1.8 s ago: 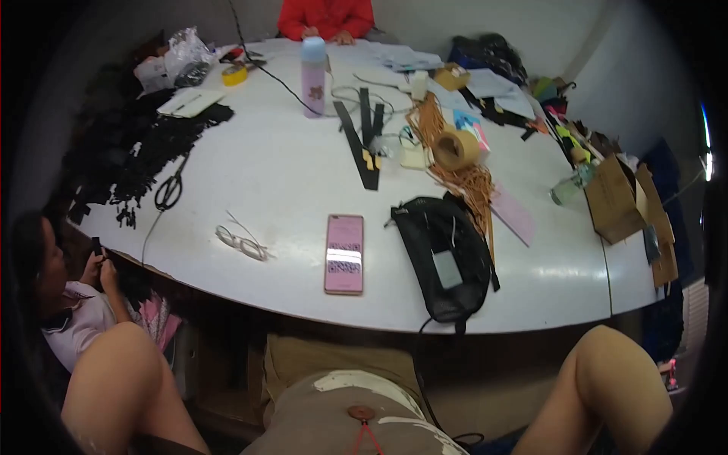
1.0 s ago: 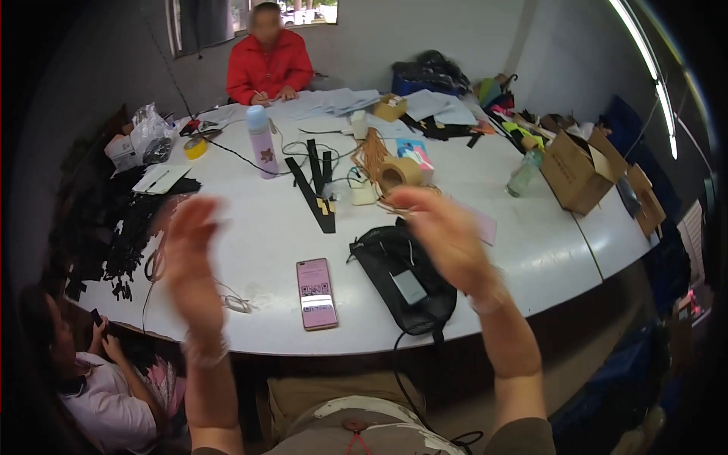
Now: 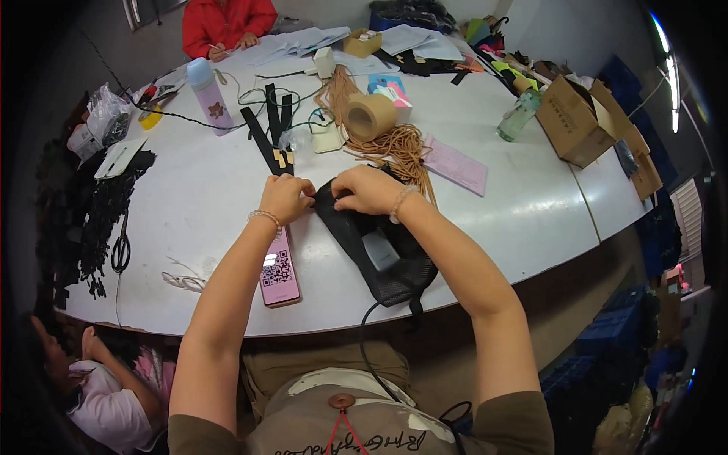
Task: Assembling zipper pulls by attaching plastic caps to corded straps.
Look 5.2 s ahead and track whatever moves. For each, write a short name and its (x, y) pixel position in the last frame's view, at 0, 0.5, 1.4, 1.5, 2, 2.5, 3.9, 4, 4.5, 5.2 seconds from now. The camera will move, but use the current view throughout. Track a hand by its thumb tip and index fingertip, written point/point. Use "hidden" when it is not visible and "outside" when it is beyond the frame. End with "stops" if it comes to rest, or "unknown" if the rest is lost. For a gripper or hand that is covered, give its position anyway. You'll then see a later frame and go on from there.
black waist bag: (378, 245) (395, 226) (413, 227) stops
pink smartphone: (278, 268) (278, 268) (278, 268) (278, 268) (274, 260) (295, 244) (492, 248) stops
thin-framed eyeglasses: (184, 281) (184, 281) (194, 284) (198, 282) (207, 326) (213, 373) (268, 401) (268, 401) (266, 452) hidden
left hand: (312, 203)/(311, 196) (331, 190)/(324, 184) (172, 270)/(175, 282) (176, 271)/(179, 281) (181, 327)/(186, 326) (171, 369)/(171, 359) (207, 405)/(207, 398) (207, 407)/(207, 400) outside/(186, 454) unknown
right hand: (342, 210)/(341, 199) (427, 238)/(433, 236) (293, 293)/(290, 276) (245, 290)/(251, 284) (245, 294)/(253, 273) (309, 276)/(316, 217) (284, 377)/(289, 355) (291, 384)/(283, 367) outside/(327, 440) unknown

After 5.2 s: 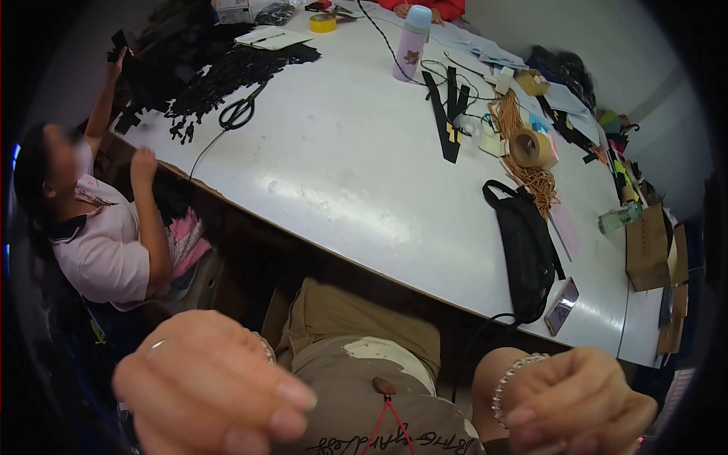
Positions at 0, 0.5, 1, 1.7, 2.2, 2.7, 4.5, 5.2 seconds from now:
bundle of black zipper strips: hidden (128, 4) (128, 4) (343, 141) (415, 198) stops
handful of black zipper pulls: hidden hidden hidden hidden hidden (253, 76) (360, 162) (360, 162)

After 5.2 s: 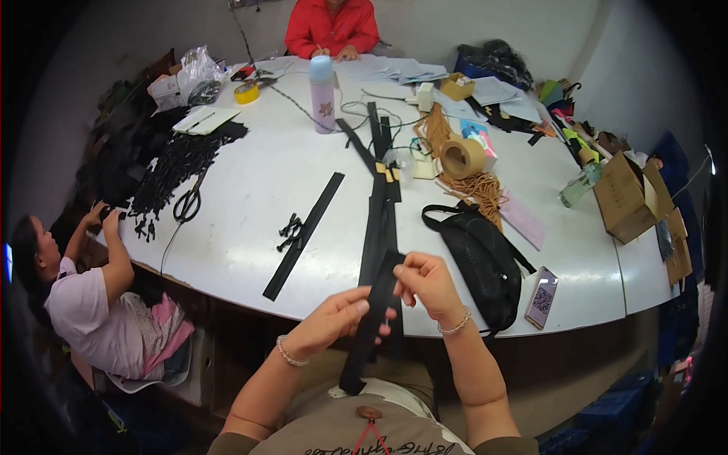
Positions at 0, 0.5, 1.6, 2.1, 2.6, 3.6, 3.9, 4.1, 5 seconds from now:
black zipper strip: (371, 318) (369, 317) (358, 319) (358, 318) (364, 318) (360, 324) (359, 325) (379, 309) (381, 303)
left hand: (368, 304)/(386, 302) (369, 306)/(369, 298) (367, 292)/(371, 283) (371, 289)/(376, 286) (370, 292)/(374, 290) (368, 299)/(371, 296) (367, 300)/(370, 296) (377, 327)/(384, 324) (351, 362)/(378, 314)
right hand: (398, 267)/(403, 278) (390, 289)/(381, 289) (383, 288)/(382, 294) (437, 257)/(443, 243) (399, 284)/(393, 282) (382, 292)/(380, 295) (382, 291)/(379, 292) (411, 266)/(407, 269) (448, 231)/(445, 234)

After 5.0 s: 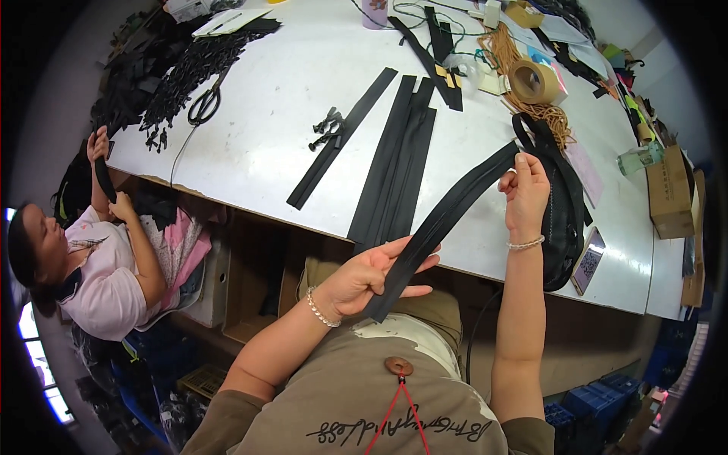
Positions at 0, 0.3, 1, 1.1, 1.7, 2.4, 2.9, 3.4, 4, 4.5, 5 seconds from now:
black zipper strip: (435, 225) (437, 226) (425, 267) (423, 264) (422, 225) (427, 240) (430, 243) (414, 226) (440, 264) (440, 272) (439, 274)
black zipper pull: hidden hidden hidden hidden hidden (338, 123) (310, 106) (373, 170) (428, 216) (428, 219) (425, 225)
left hand: (390, 296)/(430, 239) (393, 295)/(435, 239) (428, 218)/(427, 214) (425, 218)/(422, 215) (422, 203)/(414, 199) (346, 127)/(343, 119) (303, 105)/(307, 101) (366, 173)/(371, 161) (426, 227)/(425, 213) (421, 222)/(429, 212) (425, 229)/(432, 211)
right hand: (522, 156)/(516, 158) (524, 156)/(519, 158) (440, 213)/(437, 218) (436, 212)/(433, 218) (427, 212)/(425, 210) (422, 198)/(423, 196) (421, 193)/(422, 192) (407, 178)/(407, 178) (440, 218)/(439, 218) (441, 223)/(439, 221) (437, 225)/(440, 223)

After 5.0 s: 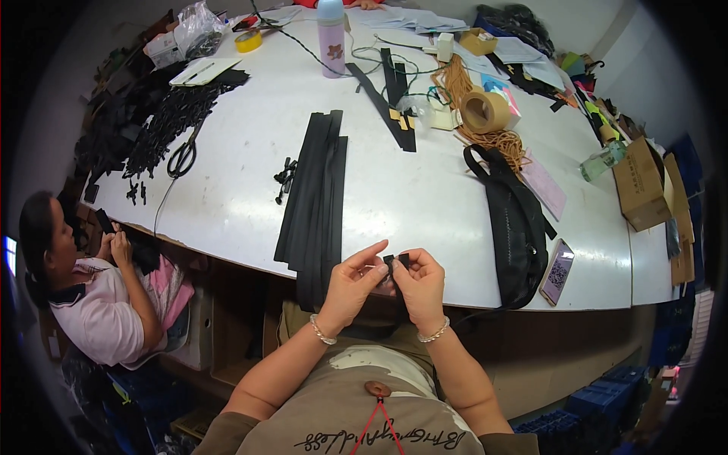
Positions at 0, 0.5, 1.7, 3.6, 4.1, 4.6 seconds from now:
black zipper strip: (402, 307) (407, 311) (403, 280) (399, 285) (400, 285) (397, 279)
black zipper pull: (384, 264) (383, 266) (360, 226) (347, 233) stops
left hand: (384, 268)/(390, 250) (379, 267)/(385, 250) (359, 234)/(363, 224) unknown
right hand: (395, 263)/(398, 261) (398, 265)/(403, 262) (399, 226)/(403, 226) (396, 217)/(402, 216) stops

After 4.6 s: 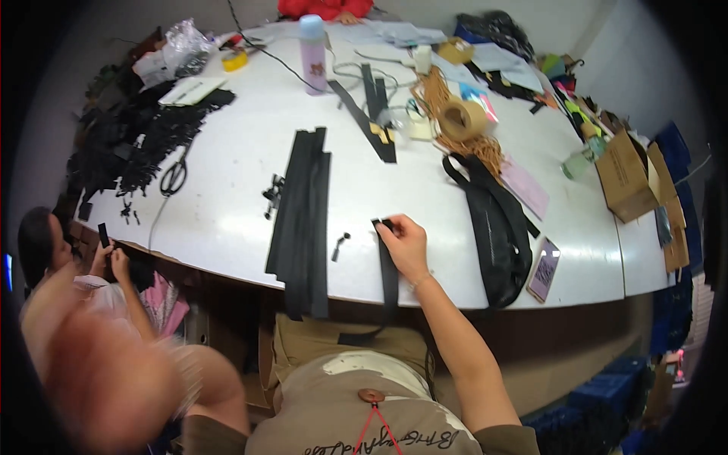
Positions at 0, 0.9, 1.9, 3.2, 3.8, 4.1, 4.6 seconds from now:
black zipper strip: (389, 287) (391, 305) (396, 305) (400, 318) (400, 319) (401, 320) (393, 321)
black zipper pull: (340, 246) (371, 257) (375, 260) (384, 267) stops
left hand: (198, 309)/(182, 277) (368, 257)/(368, 242) (375, 267)/(373, 255) (378, 271)/(384, 260) (378, 274)/(385, 263) (376, 277)/(385, 264) (380, 280)/(390, 265)
right hand: (387, 227)/(391, 227) (383, 258)/(381, 254) (392, 260)/(392, 258) (389, 279)/(390, 277) stops

